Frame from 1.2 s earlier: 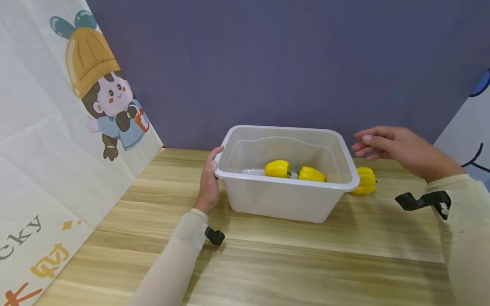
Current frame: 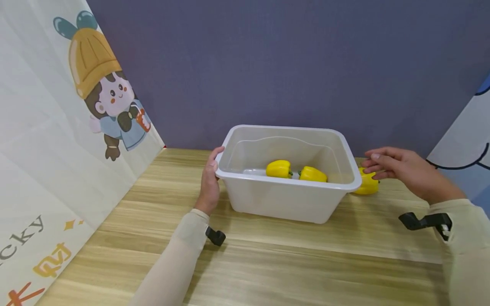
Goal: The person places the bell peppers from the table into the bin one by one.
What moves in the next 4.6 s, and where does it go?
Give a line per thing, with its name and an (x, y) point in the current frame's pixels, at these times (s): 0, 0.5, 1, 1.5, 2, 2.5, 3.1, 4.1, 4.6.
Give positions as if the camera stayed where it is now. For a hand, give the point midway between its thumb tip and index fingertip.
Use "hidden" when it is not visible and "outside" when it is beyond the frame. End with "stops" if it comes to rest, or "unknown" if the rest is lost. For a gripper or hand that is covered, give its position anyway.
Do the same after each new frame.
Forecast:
right hand: (375, 155) (377, 160) (382, 163) (384, 165) (388, 170) (390, 170) (389, 173) (379, 180) (375, 179)

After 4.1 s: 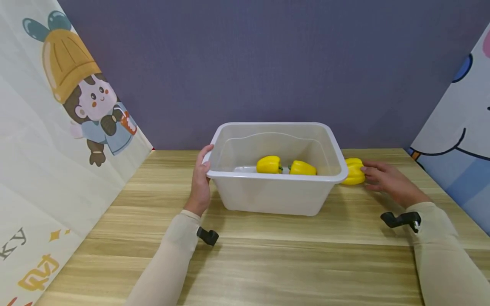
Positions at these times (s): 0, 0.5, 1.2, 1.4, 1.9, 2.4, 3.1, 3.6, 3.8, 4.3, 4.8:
right hand: (368, 164) (364, 164) (363, 165) (362, 165) (360, 168) (358, 172) stops

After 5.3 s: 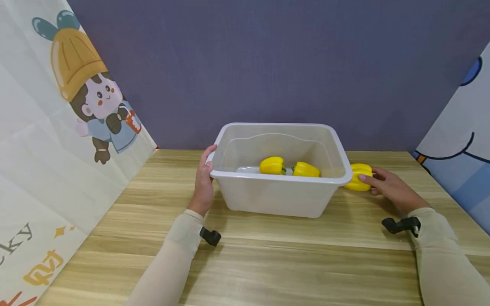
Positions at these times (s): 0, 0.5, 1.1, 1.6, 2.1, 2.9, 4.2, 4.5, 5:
yellow bell pepper: (360, 177) (360, 176) (361, 177) (362, 177) (363, 175) (364, 172) (367, 163) stops
right hand: (366, 174) (368, 173) (369, 173) (370, 174) (373, 172) (374, 168) (376, 160) stops

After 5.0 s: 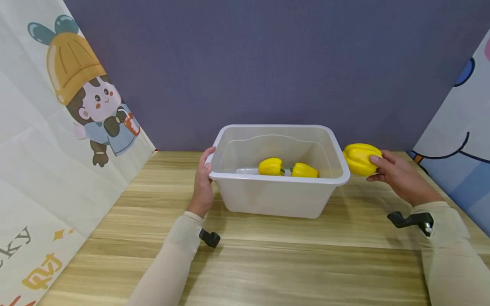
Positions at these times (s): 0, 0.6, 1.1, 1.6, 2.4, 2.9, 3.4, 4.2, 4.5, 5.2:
yellow bell pepper: (362, 160) (363, 156) (365, 153) (364, 151) (363, 148) (364, 145) (361, 145) (356, 136) (352, 136) (342, 126)
right hand: (373, 157) (373, 155) (377, 150) (377, 148) (376, 145) (377, 143) (375, 142) (368, 133) (363, 132) (353, 122)

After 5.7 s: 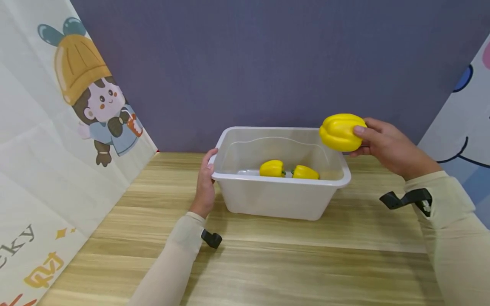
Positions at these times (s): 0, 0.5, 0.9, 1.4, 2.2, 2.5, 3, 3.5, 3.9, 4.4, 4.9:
yellow bell pepper: (342, 133) (334, 133) (331, 131) (322, 129) (312, 131) (306, 134) (298, 135) (293, 138) (292, 136) (285, 138) (282, 131)
right hand: (354, 128) (344, 128) (340, 124) (332, 124) (321, 124) (315, 128) (305, 130) (300, 132) (298, 132) (292, 133) (288, 128)

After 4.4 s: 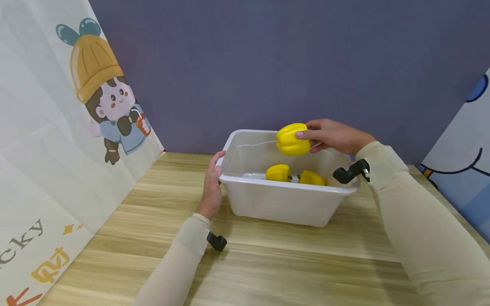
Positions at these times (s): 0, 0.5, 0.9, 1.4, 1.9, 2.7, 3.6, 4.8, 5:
yellow bell pepper: (293, 139) (287, 134) (285, 136) (280, 139) (279, 145) (260, 165) stops
left hand: (223, 159) (228, 154) (227, 154) (227, 155) (226, 157) (229, 154) (235, 149) (222, 158) unknown
right hand: (300, 135) (296, 130) (292, 132) (287, 134) (285, 141) (286, 130) (291, 124) (296, 130) (301, 130)

